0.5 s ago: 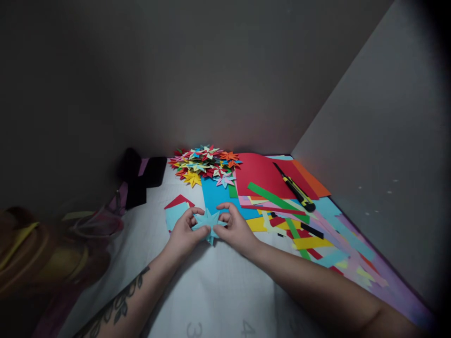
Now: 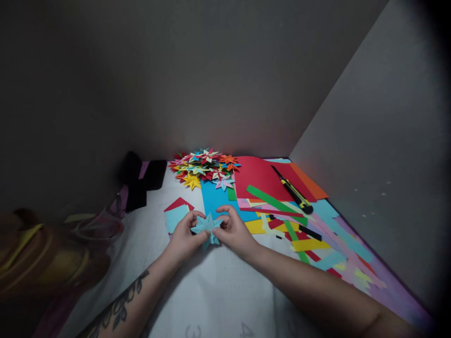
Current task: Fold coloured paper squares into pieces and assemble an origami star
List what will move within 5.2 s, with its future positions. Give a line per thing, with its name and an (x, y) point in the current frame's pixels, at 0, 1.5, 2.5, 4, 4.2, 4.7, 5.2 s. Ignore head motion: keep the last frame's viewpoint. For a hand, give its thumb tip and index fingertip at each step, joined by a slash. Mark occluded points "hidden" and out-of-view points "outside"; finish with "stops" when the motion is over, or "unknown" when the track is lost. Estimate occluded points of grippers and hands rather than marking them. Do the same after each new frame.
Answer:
right hand: (212, 230)/(217, 214) (211, 248)/(201, 256) (217, 222)/(223, 207) (222, 223)/(217, 224) (218, 223)/(216, 219) (219, 223)/(216, 224) (217, 219)/(216, 216)

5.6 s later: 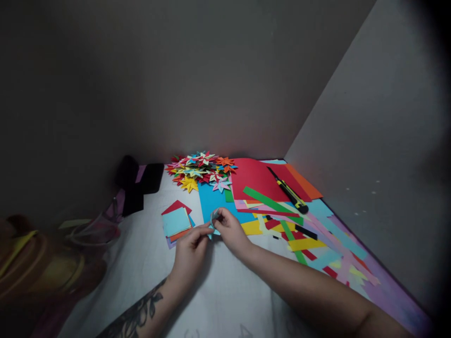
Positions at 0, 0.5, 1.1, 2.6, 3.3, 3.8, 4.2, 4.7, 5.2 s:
left hand: (207, 238)/(214, 232) (206, 231)/(199, 223) (208, 227)/(196, 210) (209, 230)/(200, 221) (209, 236)/(203, 224) (208, 228)/(202, 220) (198, 216)/(207, 218) (203, 224)/(193, 210) (205, 222)/(196, 212)
right hand: (212, 221)/(213, 219) (214, 220)/(212, 221) (215, 221)/(206, 211) (209, 231)/(212, 216) (210, 234)/(211, 217) (215, 222)/(225, 211) (219, 237)/(220, 234) (210, 255)/(209, 225) (211, 228)/(216, 209)

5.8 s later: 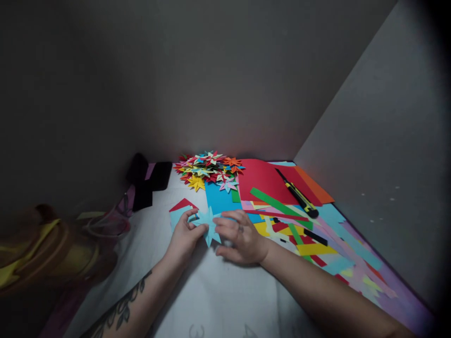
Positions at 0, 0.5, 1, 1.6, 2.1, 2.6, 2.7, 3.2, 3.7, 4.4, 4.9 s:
light blue origami star: (208, 225) (209, 225) (219, 220) (217, 227) (216, 229) (229, 243) (232, 253) (233, 261) (231, 279) (229, 274) (231, 270)
left hand: (208, 224)/(199, 211) (210, 227)/(204, 210) (206, 214)/(208, 211) (217, 231)/(208, 221) (219, 232)/(207, 221) (233, 253)/(218, 233) (235, 262)/(221, 240) (234, 271)/(222, 242) (227, 275)/(221, 252) (227, 274)/(223, 253) (226, 273)/(223, 256)
right hand: (219, 250)/(216, 230) (220, 235)/(209, 234) (224, 218)/(230, 209) (217, 228)/(225, 218) (219, 230)/(225, 215) (232, 252)/(239, 234) (238, 262)/(245, 240) (243, 270)/(247, 253) (251, 288)/(249, 288) (247, 280)/(242, 282) (241, 275)/(239, 275)

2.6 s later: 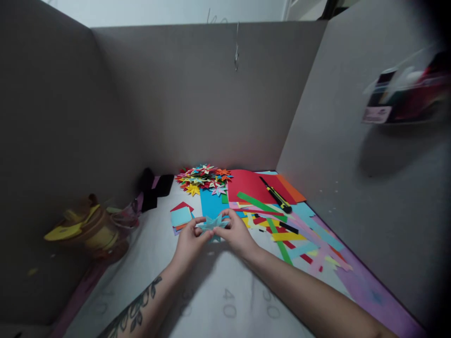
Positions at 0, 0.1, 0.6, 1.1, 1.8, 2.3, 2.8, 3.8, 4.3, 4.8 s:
light blue origami star: (213, 225) (214, 231) (215, 237) (212, 245) (212, 244) (213, 241) (215, 241) (212, 243) stops
left hand: (215, 231)/(206, 221) (216, 236)/(208, 225) (215, 243)/(209, 225) (210, 246)/(206, 230) (211, 246)/(208, 231) (210, 245)/(207, 232) (209, 247)/(210, 233) (212, 246)/(208, 230) (214, 247)/(210, 229) (217, 246)/(209, 226)
right hand: (214, 229)/(220, 219) (217, 234)/(224, 222) (222, 242)/(225, 230) (224, 248)/(222, 247) (223, 246)/(219, 247) (220, 245)/(218, 245) (223, 241)/(221, 245) (223, 242)/(218, 245) (223, 241)/(221, 239) (221, 239)/(223, 221)

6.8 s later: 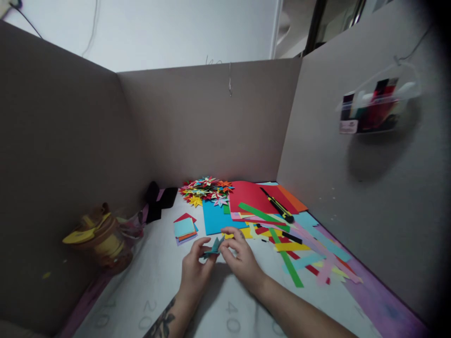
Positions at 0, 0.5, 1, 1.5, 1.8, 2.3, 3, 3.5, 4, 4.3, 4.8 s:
right hand: (223, 247)/(220, 252) (221, 251)/(221, 253) (221, 249)/(217, 253) (219, 248)/(219, 242) (222, 246)/(222, 234) (221, 249)/(223, 234) (221, 255)/(220, 254) (222, 253)/(215, 251) (220, 255)/(218, 254) (220, 254)/(217, 254) (222, 249)/(222, 255)

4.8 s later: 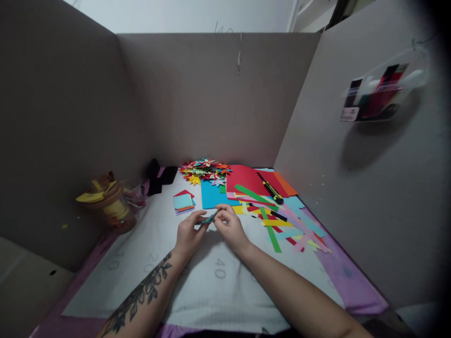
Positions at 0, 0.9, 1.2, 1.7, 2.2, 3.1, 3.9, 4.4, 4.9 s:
right hand: (215, 218)/(215, 223) (212, 221)/(211, 222) (213, 219)/(212, 221) (215, 219)/(217, 204) (218, 217)/(218, 211) (214, 222)/(209, 221) (215, 219)/(213, 220) (212, 221)/(209, 220) (213, 221)/(210, 223)

